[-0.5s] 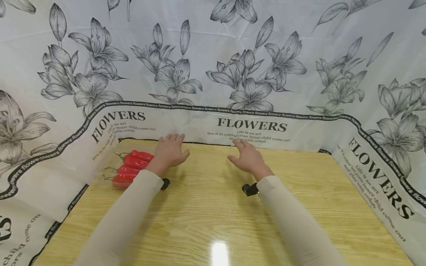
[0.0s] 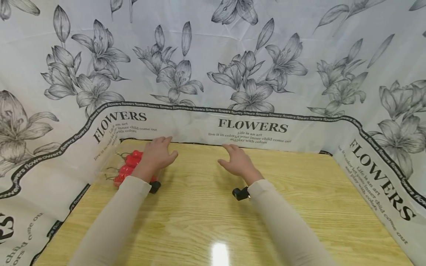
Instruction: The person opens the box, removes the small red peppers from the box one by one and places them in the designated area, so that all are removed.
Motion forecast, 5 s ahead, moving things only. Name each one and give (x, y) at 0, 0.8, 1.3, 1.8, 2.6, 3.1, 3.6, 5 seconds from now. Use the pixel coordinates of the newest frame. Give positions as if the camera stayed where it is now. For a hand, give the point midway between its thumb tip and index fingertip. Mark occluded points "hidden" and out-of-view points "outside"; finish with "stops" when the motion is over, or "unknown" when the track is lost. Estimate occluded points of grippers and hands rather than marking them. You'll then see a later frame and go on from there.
clear plastic clamshell box: (132, 167) (132, 167) (132, 167) (132, 167) (132, 167) (134, 167) (134, 166) (156, 166)
small red pepper: (128, 172) (128, 172) (128, 172) (128, 172) (128, 172) (128, 172) (137, 174) (162, 174)
left hand: (180, 143) (159, 145) (145, 146) (128, 148) (114, 153) (104, 155) (105, 167) (131, 169)
right hand: (227, 151) (211, 156) (200, 161) (191, 165) (175, 173) (170, 173) (169, 173) (193, 171)

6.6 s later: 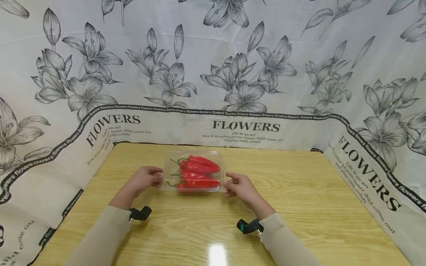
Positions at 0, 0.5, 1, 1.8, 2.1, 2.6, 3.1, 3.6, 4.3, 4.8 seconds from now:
clear plastic clamshell box: (194, 171) (206, 172) (214, 174) (217, 175) stops
small red pepper: (200, 180) (211, 182) (220, 184) (223, 185) stops
left hand: (170, 173) (181, 174) (190, 175) (192, 175) (191, 179) (192, 183) stops
right hand: (231, 178) (243, 179) (252, 182) (256, 183) (256, 192) (255, 193) stops

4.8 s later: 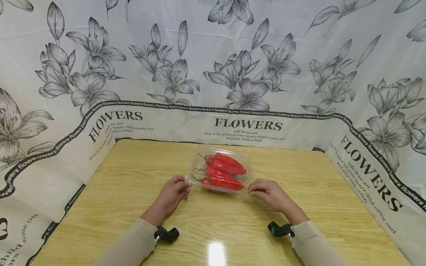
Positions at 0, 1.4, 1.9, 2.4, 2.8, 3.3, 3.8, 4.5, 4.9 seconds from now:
left hand: (194, 181) (197, 175) (196, 174) (195, 178) (196, 182) (196, 184) (197, 169) (200, 164) (200, 164)
right hand: (255, 192) (253, 191) (253, 191) (257, 186) (260, 179) (263, 166) (261, 152) (260, 130) (259, 124)

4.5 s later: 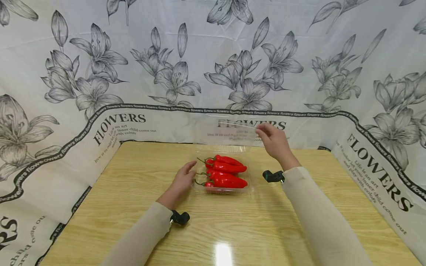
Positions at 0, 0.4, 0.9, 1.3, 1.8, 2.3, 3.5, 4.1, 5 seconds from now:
right hand: (262, 129) (261, 124) (255, 130) (254, 133) (253, 135) (253, 133) (240, 160) (232, 174) (229, 182)

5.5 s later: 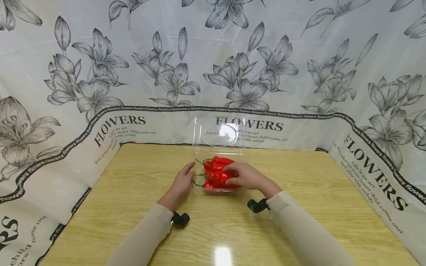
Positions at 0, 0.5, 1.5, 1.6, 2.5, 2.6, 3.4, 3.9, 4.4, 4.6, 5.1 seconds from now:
small red pepper: (227, 179) (232, 172) (262, 163) (265, 164) (291, 173) (293, 173) (309, 183) stops
right hand: (230, 178) (235, 168) (263, 157) (267, 157) (292, 165) (294, 165) (310, 173) (313, 176) (312, 174) (311, 173) (299, 168)

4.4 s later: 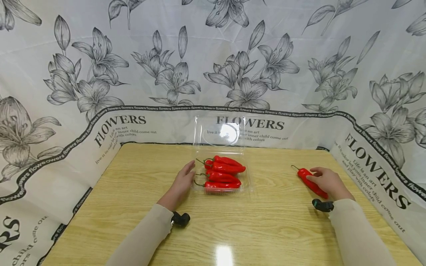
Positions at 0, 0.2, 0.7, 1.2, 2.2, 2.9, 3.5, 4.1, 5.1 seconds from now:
right hand: (314, 173) (312, 172) (300, 167) (284, 166) (257, 166) (239, 170) (229, 175) (226, 177) (225, 177)

